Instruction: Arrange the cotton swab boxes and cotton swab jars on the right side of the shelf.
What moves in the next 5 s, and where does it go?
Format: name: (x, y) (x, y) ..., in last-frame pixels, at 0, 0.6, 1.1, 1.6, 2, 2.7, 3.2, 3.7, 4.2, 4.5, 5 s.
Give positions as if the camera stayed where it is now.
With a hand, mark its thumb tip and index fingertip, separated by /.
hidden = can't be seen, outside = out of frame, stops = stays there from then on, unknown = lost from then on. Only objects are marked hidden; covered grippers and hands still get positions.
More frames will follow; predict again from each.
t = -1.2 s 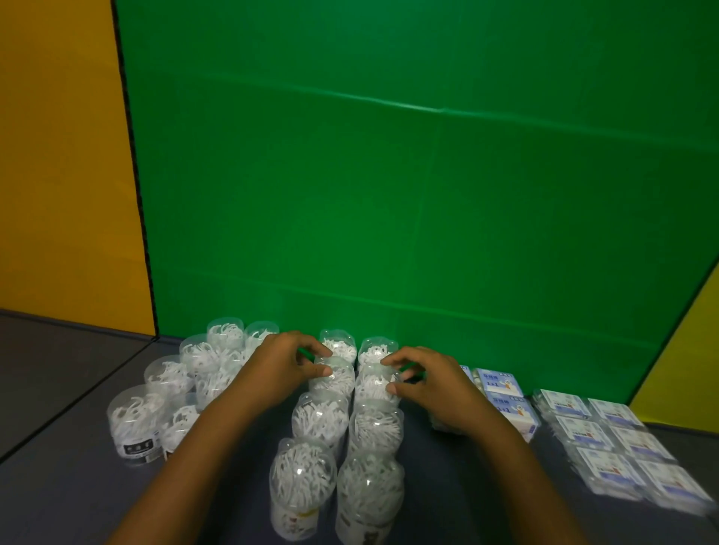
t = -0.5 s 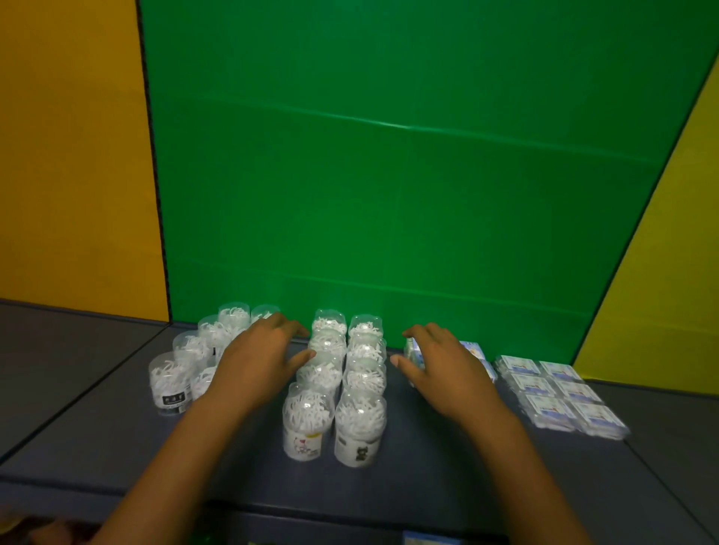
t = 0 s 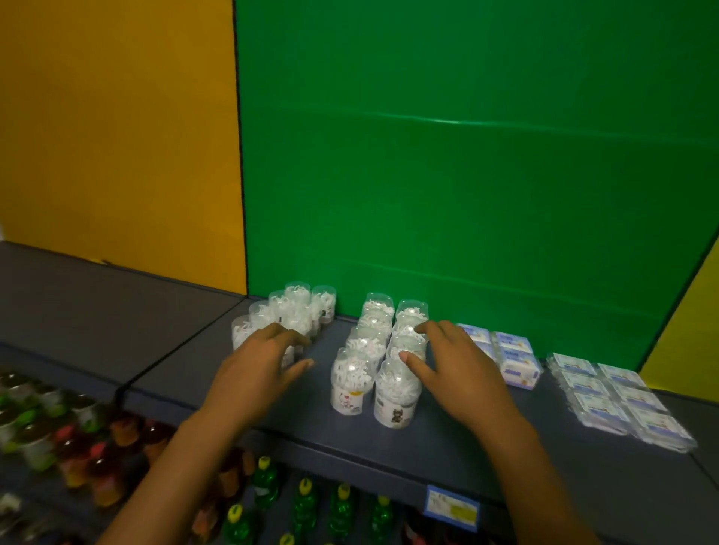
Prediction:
small clear swab jar with black label: (244, 334) (244, 334) (244, 344) (250, 344) (252, 344) (258, 350) stops
small clear swab jar with black label: (273, 344) (273, 344) (273, 349) (277, 348) (285, 349) stops
left hand: (312, 358)/(308, 341) (223, 337)/(229, 320) (238, 342)/(238, 325) (244, 338)/(250, 299) (235, 330)/(256, 300) (263, 296)/(267, 284) (272, 283)/(277, 277) (279, 287)/(283, 283) (277, 286)/(282, 284) (265, 287)/(267, 278) (234, 322)/(256, 301)
right hand: (402, 347)/(415, 321) (290, 335)/(300, 313) (271, 346)/(274, 325) (265, 337)/(286, 302) (270, 340)/(285, 307) (292, 304)/(305, 293) (312, 289)/(326, 281) (313, 293)/(315, 283) (317, 298)/(318, 291) (312, 294)/(314, 286) (260, 336)/(283, 312)

